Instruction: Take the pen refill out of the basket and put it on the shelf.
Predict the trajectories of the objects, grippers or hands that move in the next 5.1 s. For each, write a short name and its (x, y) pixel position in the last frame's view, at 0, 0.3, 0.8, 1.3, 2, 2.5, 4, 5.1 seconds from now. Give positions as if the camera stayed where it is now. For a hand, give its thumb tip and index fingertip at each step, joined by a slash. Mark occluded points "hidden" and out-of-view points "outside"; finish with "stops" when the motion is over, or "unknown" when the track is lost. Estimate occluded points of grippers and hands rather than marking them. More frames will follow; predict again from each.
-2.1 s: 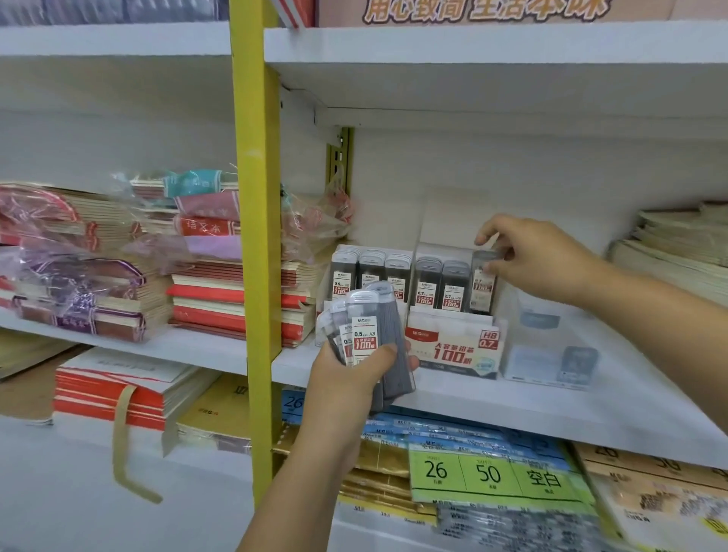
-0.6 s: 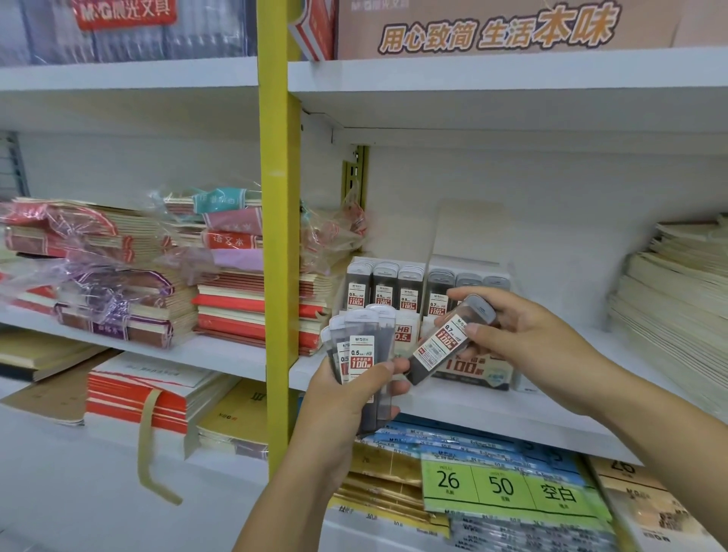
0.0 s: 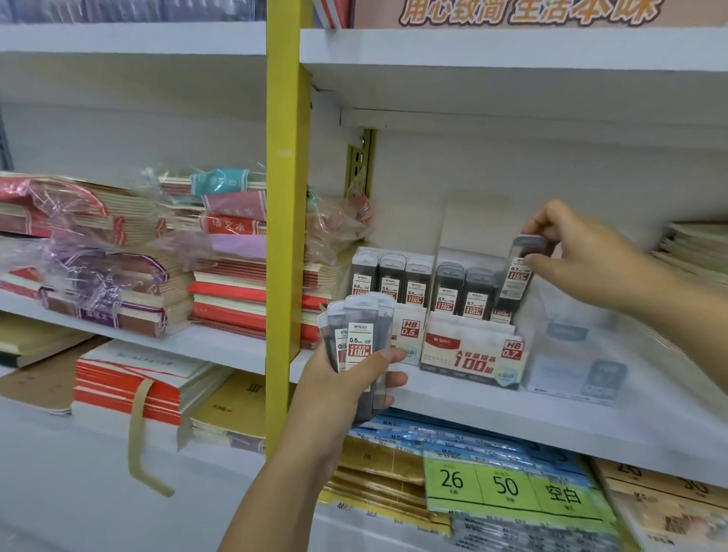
bunch of pencil lead cases: (358, 351) (373, 354) (387, 375) (370, 376) (304, 348) (294, 347) (307, 355) hidden
grey-capped pencil lead case: (518, 279) (504, 303) stops
clear-capped pencil lead case: hidden hidden (423, 361) (437, 347) (395, 265) (360, 274) hidden hidden
clear-capped pencil lead case: hidden hidden hidden hidden hidden (305, 330) (361, 281) hidden
clear-capped pencil lead case: hidden hidden hidden hidden hidden hidden (303, 347) (351, 269)
left hand: (399, 354)/(380, 329) (419, 359)/(401, 332) (421, 374)/(422, 356) (410, 378)/(407, 367) (333, 341)/(329, 369) (306, 336)/(330, 354) (316, 332)/(338, 331) (312, 337)/(323, 324)
right hand: (523, 261)/(527, 238) (499, 273)/(502, 273) (431, 328)/(415, 307) (457, 314)/(446, 293) (413, 241)/(415, 226) (368, 250)/(362, 237) (358, 268)/(362, 248) (363, 251)/(359, 233)

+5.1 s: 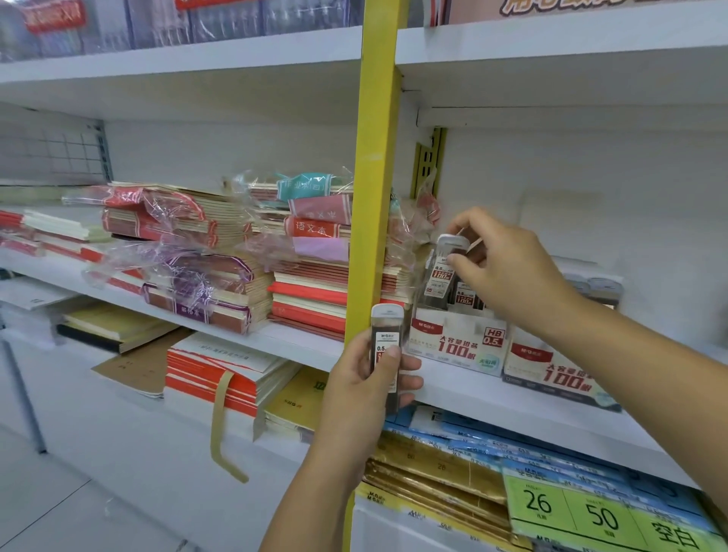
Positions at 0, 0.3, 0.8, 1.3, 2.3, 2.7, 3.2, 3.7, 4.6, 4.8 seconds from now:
clear-capped pencil lead case: (441, 274) (437, 276) (432, 288) stops
clear-capped pencil lead case: (386, 353) (386, 355) (427, 343) (477, 275) hidden hidden hidden hidden hidden hidden
left hand: (392, 341)/(406, 329) (392, 348)/(401, 336) (430, 343)/(442, 334) (459, 364)/(440, 310) outside outside outside outside outside outside
right hand: (445, 255)/(442, 236) (435, 256)/(439, 233) (441, 297)/(422, 275) (486, 248)/(477, 232) outside outside outside outside outside outside

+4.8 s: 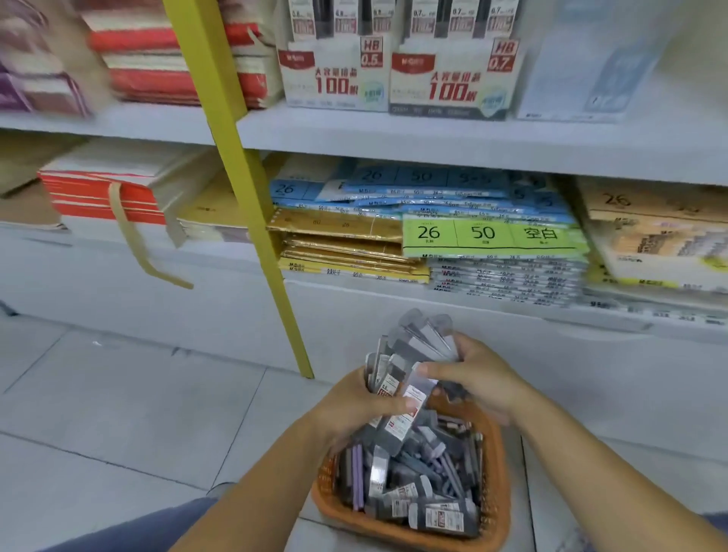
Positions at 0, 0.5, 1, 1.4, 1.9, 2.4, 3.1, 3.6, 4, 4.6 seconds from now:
bunch of pencil lead cases: (384, 381) (346, 269) (332, 215) (337, 205) (338, 206) (316, 150) (334, 95) (331, 98) (337, 118) (333, 122)
bunch of grey pencil lead cases: (430, 351) (425, 254) (410, 221) (413, 210) hidden hidden hidden hidden hidden hidden
grey-capped pencil lead case: hidden hidden hidden hidden (405, 199) (449, 37) outside stops
grey-capped pencil lead case: hidden hidden (383, 215) (373, 207) (369, 208) (347, 145) (363, 90) (382, 90) (391, 100) (407, 93)
left hand: (418, 406)/(417, 385) (372, 250)/(372, 244) (373, 193)/(367, 189) (375, 176)/(368, 161) (360, 172)/(351, 161) (334, 112)/(323, 99) (354, 51)/(338, 48) (381, 56)/(375, 55) (386, 76)/(374, 71) (373, 85)/(361, 75)
right hand: (418, 374)/(417, 352) (408, 258)/(412, 244) (400, 197)/(385, 184) (394, 196)/(381, 168) (405, 204)/(393, 136) (434, 62)/outside outside (376, 102)/(380, 17) (390, 100)/(393, 33) (403, 109)/(379, 53)

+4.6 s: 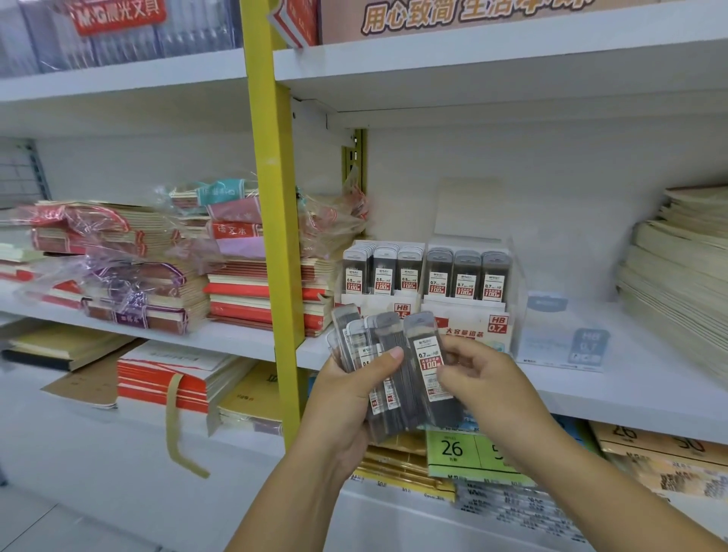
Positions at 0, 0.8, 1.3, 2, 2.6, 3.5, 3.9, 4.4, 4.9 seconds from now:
bunch of pencil lead cases: (375, 373) (364, 345) (367, 344) (371, 351) (375, 388) (360, 365) (359, 361) (375, 390) (360, 383)
grey-capped pencil lead case: (432, 370) (491, 256) (474, 254) (461, 278) stops
grey-capped pencil lead case: hidden (388, 343) (391, 343) (399, 352) (418, 364) (451, 248) (436, 281) stops
clear-capped pencil lead case: hidden hidden hidden hidden hidden hidden (376, 369) (416, 364) (437, 319)
clear-capped pencil lead case: hidden hidden hidden hidden hidden hidden hidden (379, 401) (366, 393)
left hand: (407, 358)/(396, 337) (385, 328)/(379, 312) (390, 328)/(380, 311) (404, 338)/(388, 316) (408, 384)/(400, 356) (395, 351)/(383, 337) (398, 348)/(394, 332) (418, 377)/(414, 359) (392, 359)/(389, 351)
right hand: (427, 365)/(412, 340) (497, 240)/(493, 211) (480, 237)/(487, 215) (413, 295)/(402, 272) (424, 332)/(420, 307) (458, 228)/(468, 206) (438, 259)/(436, 241) (415, 323)/(413, 337) (451, 285)/(457, 276)

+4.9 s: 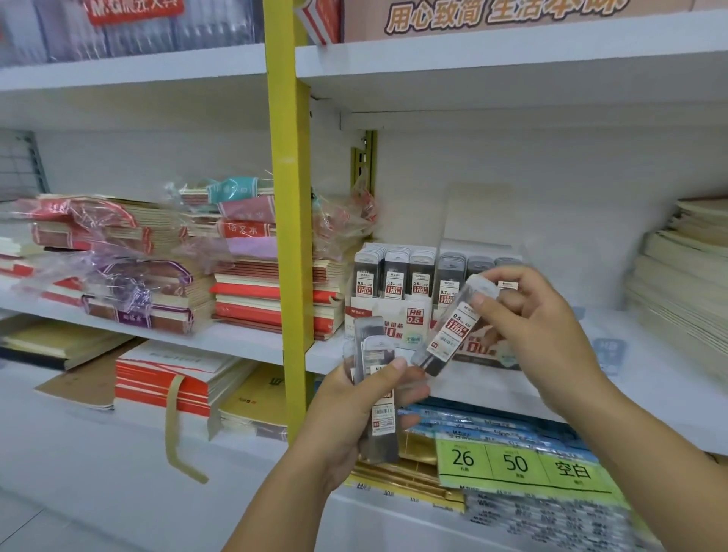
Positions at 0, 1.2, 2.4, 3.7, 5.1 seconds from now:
bunch of pencil lead cases: (374, 389) (350, 367) (348, 368) (359, 355) hidden
clear-capped pencil lead case: (381, 401) (377, 364) hidden hidden hidden
grey-capped pencil lead case: hidden (353, 350) (367, 349) (463, 257) (447, 286)
clear-capped pencil lead case: hidden hidden hidden (365, 352) (431, 341)
left hand: (410, 366)/(403, 357) (379, 353)/(390, 338) (378, 347)/(383, 341) (369, 335)/(381, 328) (413, 368)/(402, 342)
right hand: (471, 291)/(478, 282) (374, 328)/(361, 308) (386, 298)/(372, 282) (466, 249)/(469, 213) (458, 320)/(453, 296)

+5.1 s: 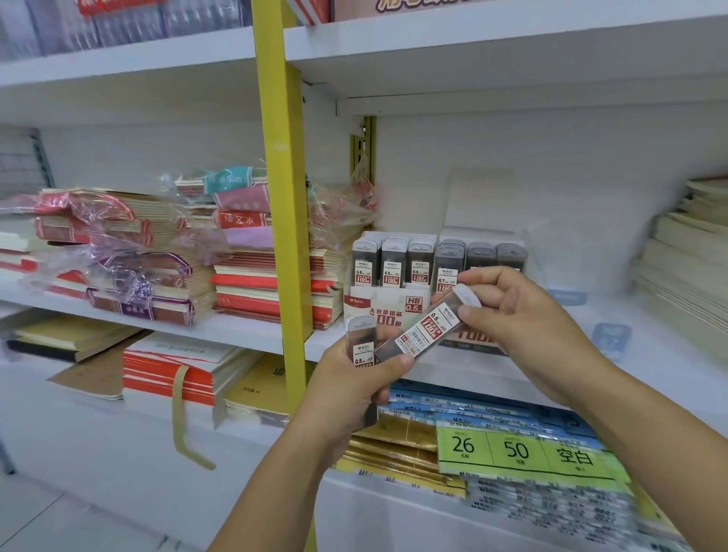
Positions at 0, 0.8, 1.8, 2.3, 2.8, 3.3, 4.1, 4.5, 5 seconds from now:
clear-capped pencil lead case: (429, 328) (392, 249) (389, 268) (389, 268) (389, 268) (389, 268) hidden hidden hidden
clear-capped pencil lead case: (363, 364) (325, 344) (390, 368) (415, 338) (418, 253) (415, 268) hidden hidden hidden
left hand: (410, 356)/(399, 329) (338, 318)/(340, 312) (395, 356)/(413, 358) (394, 357)/(408, 351) (390, 328)/(375, 277) (387, 330)/(372, 281) outside outside outside
right hand: (456, 307)/(451, 282) (398, 226)/(400, 216) (405, 324)/(394, 318) (430, 304)/(427, 286) (424, 230)/(417, 216) (423, 233)/(416, 218) outside outside outside

